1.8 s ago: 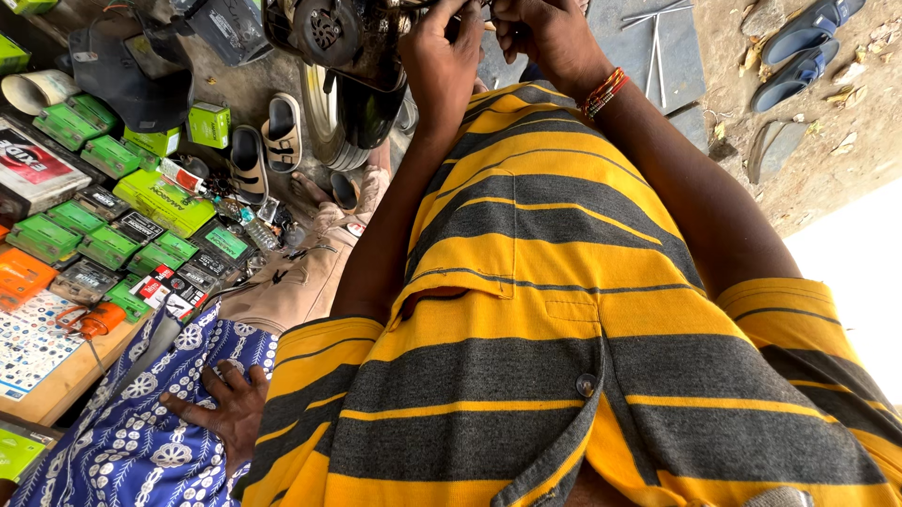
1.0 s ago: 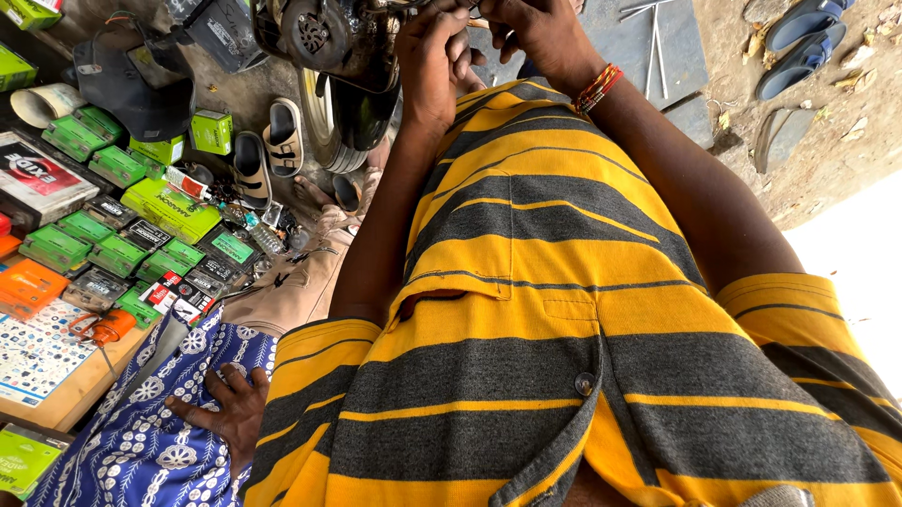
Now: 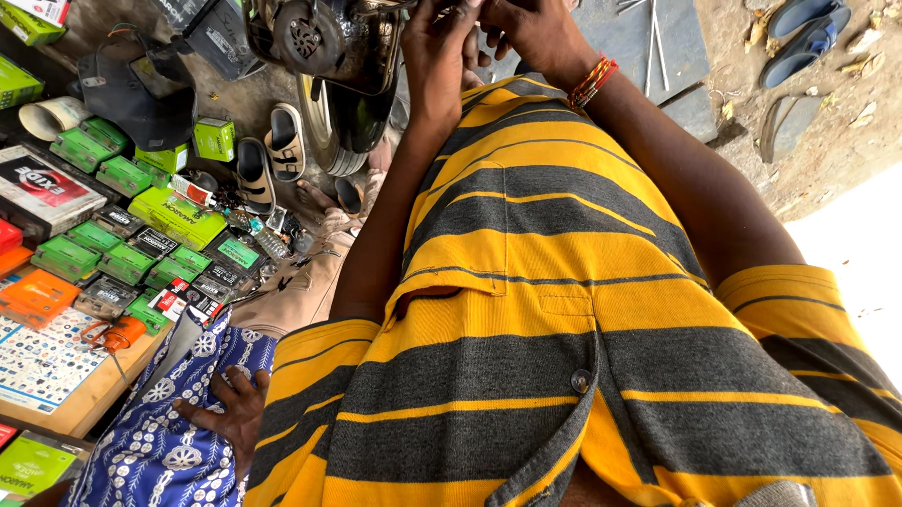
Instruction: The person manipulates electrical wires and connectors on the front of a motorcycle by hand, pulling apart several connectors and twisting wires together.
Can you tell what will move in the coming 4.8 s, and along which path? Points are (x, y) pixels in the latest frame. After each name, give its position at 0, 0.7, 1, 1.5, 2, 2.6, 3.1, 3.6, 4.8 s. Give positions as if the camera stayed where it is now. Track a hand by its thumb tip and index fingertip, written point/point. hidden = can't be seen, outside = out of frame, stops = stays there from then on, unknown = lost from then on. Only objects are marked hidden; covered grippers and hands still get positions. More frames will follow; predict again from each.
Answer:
left hand: (475, 3)/outside (461, 13)/(466, 5) (463, 5)/(466, 5) (464, 13)/outside (466, 14)/(474, 18) (468, 23)/(474, 1) (466, 16)/(475, 10) (472, 5)/outside (487, 23)/(474, 5)

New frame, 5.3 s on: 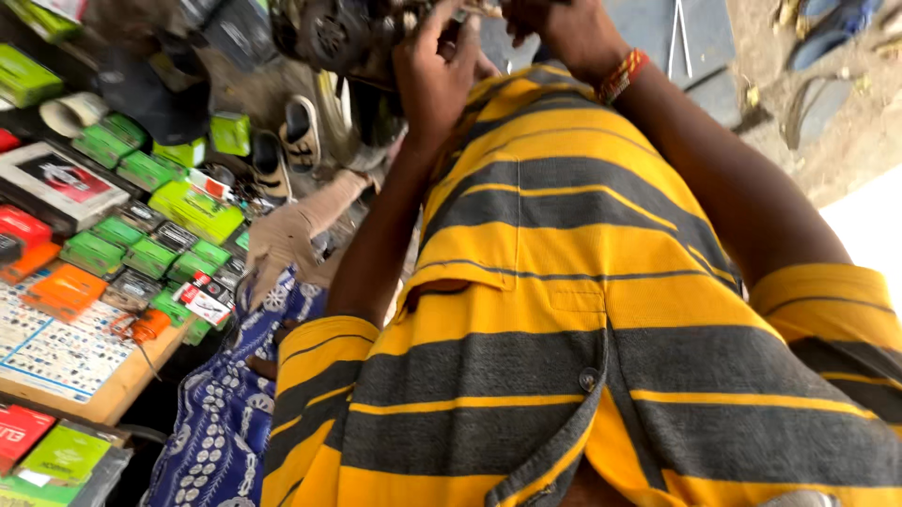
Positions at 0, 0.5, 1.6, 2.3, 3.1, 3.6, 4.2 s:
left hand: (473, 31)/(468, 14) (477, 20)/(481, 23) (477, 11)/(485, 10) (500, 22)/(488, 3) outside/(479, 16) outside/(466, 37) outside/(473, 26)
right hand: (510, 28)/(517, 28) (509, 10)/(502, 23) (505, 15)/(499, 28) (514, 25)/(506, 23) (512, 4)/(506, 20) (504, 12)/(509, 16) outside/(509, 18)

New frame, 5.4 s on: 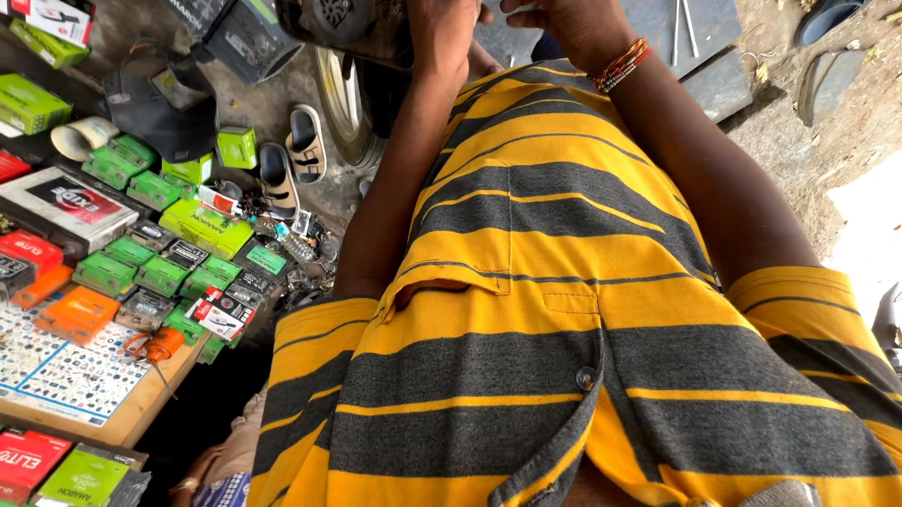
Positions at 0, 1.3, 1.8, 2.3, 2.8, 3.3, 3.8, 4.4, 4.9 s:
motorcycle electrical wires: hidden hidden hidden hidden outside (456, 46) (429, 15) (464, 18) (426, 31)
left hand: outside outside/(480, 2) outside outside outside (461, 54)/(466, 59) (446, 28)/(454, 36) (459, 24)/(465, 25) (430, 47)/(431, 46)

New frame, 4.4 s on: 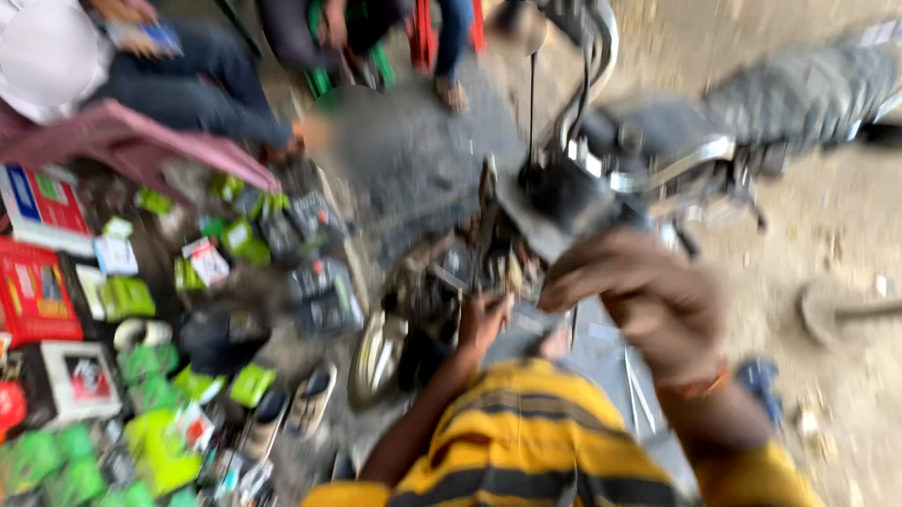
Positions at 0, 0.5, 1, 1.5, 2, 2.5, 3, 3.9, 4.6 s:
motorcycle electrical wires: (513, 299) (492, 299) (506, 301) (500, 307) (506, 294) (511, 302) (509, 303) (509, 305) (512, 298)
left hand: (510, 300)/(512, 303) (492, 306)/(490, 308) (503, 302)/(506, 307) (503, 306)/(507, 311) (502, 298)/(507, 306) (506, 302)/(509, 302) (504, 302)/(506, 303) (505, 301)/(513, 308) (510, 302)/(516, 300)

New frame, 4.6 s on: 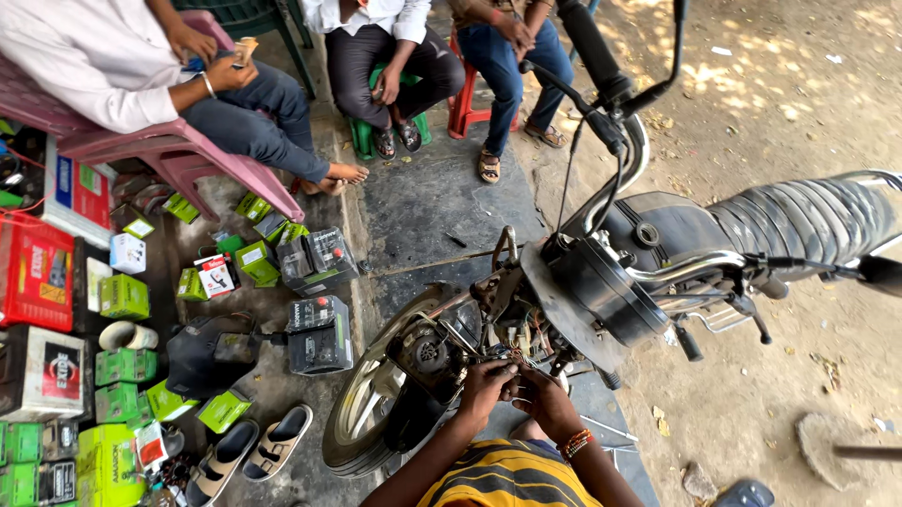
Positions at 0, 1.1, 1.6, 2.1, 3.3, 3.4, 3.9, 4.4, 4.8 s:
black electrical tape roll: (647, 235) hidden (664, 237) (536, 379) (529, 405) stops
left hand: (515, 368)/(521, 368) (506, 373)/(509, 365) (510, 381)/(511, 371) (496, 369)/(499, 369) (510, 405)/(519, 395) (512, 408)/(523, 396) stops
right hand: (526, 369)/(515, 378) (633, 249)/(630, 210) (642, 251)/(659, 220) (532, 404)/(534, 360) (521, 423)/(520, 377) (522, 424)/(521, 378) stops

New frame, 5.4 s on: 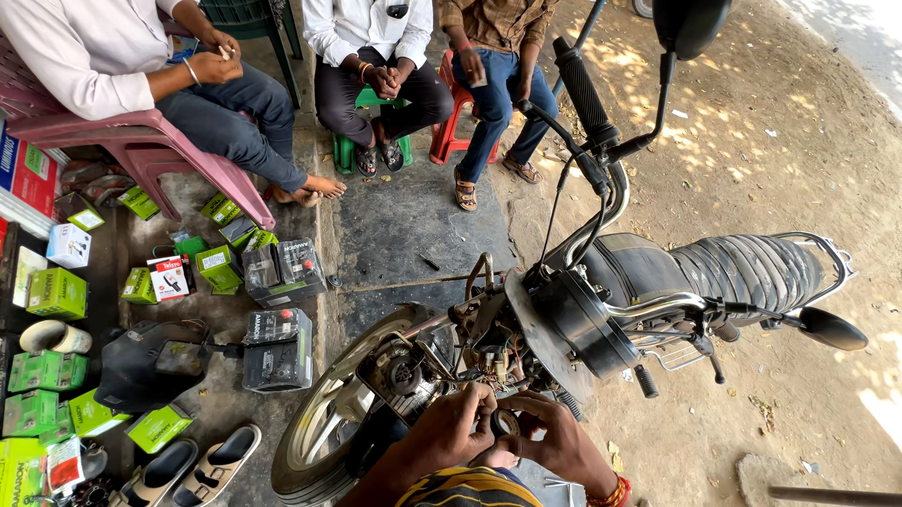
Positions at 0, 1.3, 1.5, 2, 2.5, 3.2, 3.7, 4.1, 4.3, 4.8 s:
black electrical tape roll: (506, 427) (488, 375) (486, 379) (495, 396) (498, 388) (503, 397) (501, 407) (531, 412) (520, 415) (506, 415)
left hand: (489, 425)/(487, 402) (482, 364)/(482, 364) (484, 365)/(484, 366) (491, 386)/(494, 385) (490, 379)/(491, 378) (503, 383)/(498, 384) (494, 394)/(493, 396) (482, 388)/(482, 386) (484, 383)/(484, 370) (488, 374)/(500, 366)
right hand: (497, 447)/(499, 406) (484, 375)/(488, 368) (491, 381)/(491, 373) (485, 402)/(509, 358) (485, 389)/(492, 385) (512, 399)/(501, 395) (510, 408)/(500, 408) (540, 417)/(530, 418) (527, 411)/(520, 415) (515, 396)/(506, 395)

